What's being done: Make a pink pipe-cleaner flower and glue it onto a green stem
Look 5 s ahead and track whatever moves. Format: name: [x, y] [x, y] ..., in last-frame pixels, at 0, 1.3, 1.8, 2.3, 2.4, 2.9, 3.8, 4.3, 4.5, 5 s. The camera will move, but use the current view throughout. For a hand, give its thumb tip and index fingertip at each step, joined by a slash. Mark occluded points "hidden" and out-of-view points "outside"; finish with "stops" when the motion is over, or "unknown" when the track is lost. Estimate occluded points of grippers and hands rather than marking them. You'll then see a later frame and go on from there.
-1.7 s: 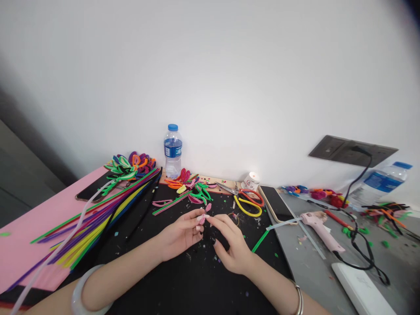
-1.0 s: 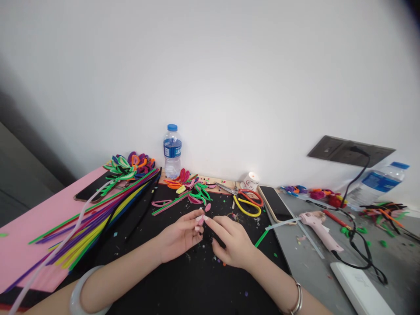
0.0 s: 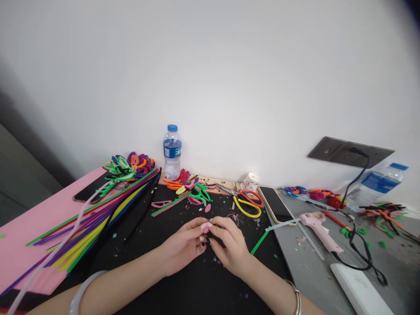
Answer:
left hand: [207, 227]/[205, 222] [208, 224]/[210, 226] [211, 235]/[212, 226] [208, 235]/[209, 230] [208, 237]/[210, 233] [207, 237]/[208, 237] stops
right hand: [214, 238]/[207, 230] [216, 231]/[212, 226] [215, 227]/[214, 224] [210, 229]/[209, 227] [209, 231]/[207, 229] [207, 234]/[208, 232] stops

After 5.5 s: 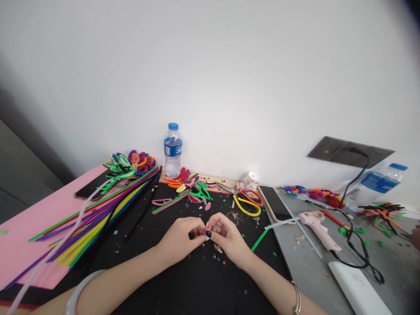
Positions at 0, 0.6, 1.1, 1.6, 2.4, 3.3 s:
right hand: [207, 232]/[210, 229] [207, 231]/[210, 228] [207, 232]/[212, 227] [206, 236]/[211, 227] [208, 231]/[207, 237] [207, 233]/[207, 238]

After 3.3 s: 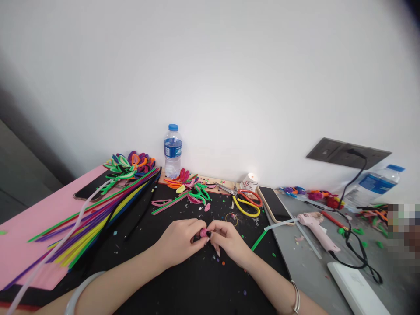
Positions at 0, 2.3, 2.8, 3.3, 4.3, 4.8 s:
small pink pipe-cleaner flower: [203, 233] [200, 224] [201, 222] [201, 225] [206, 222] [206, 223]
pink hot glue gun: [314, 224] [313, 220] [316, 211] [272, 206] [246, 224] [244, 228]
left hand: [203, 236]/[202, 237] [201, 227]/[203, 228] [201, 226]/[204, 226] [202, 227]/[204, 230] [207, 222]/[208, 215] [207, 223]/[206, 220]
right hand: [207, 233]/[206, 238] [307, 224]/[324, 225] [306, 216]/[321, 218] [262, 214]/[259, 206] [238, 233]/[234, 228] [234, 237]/[230, 225]

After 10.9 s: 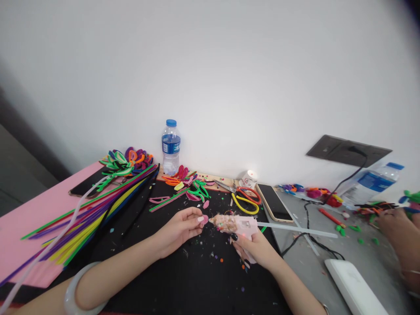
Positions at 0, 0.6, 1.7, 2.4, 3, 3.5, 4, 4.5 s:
right hand: [232, 233]/[226, 230] [231, 235]/[229, 238] [232, 234]/[229, 235] [231, 235]/[230, 237] [231, 236]/[231, 237] [233, 237]/[235, 241] [230, 238]/[233, 241] [229, 240]/[229, 239]

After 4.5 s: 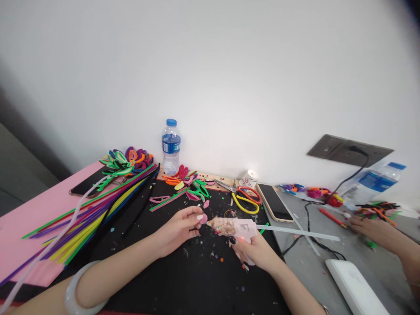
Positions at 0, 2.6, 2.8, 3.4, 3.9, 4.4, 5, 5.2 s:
small pink pipe-cleaner flower: [203, 219] [202, 224] [201, 224] [202, 223] [203, 230] [197, 239] [200, 230] [202, 223]
pink hot glue gun: [241, 230] [309, 220] [308, 220] [304, 218] stops
short green pipe-cleaner stem: [169, 199] [169, 199] [169, 199] [169, 199] [169, 199] [167, 200] [198, 170] [215, 171]
left hand: [203, 216]/[204, 214] [203, 222]/[200, 220] [202, 221]/[200, 219] [202, 221]/[199, 219] [203, 228]/[203, 222] [198, 236]/[202, 228] [200, 228]/[201, 221] [202, 220]/[200, 217]
right hand: [229, 240]/[229, 239] [320, 216]/[324, 214] [296, 205]/[293, 201] [224, 198]/[218, 199] [200, 192]/[195, 192] [175, 198]/[166, 194] [197, 173]/[189, 168] [214, 168]/[208, 164]

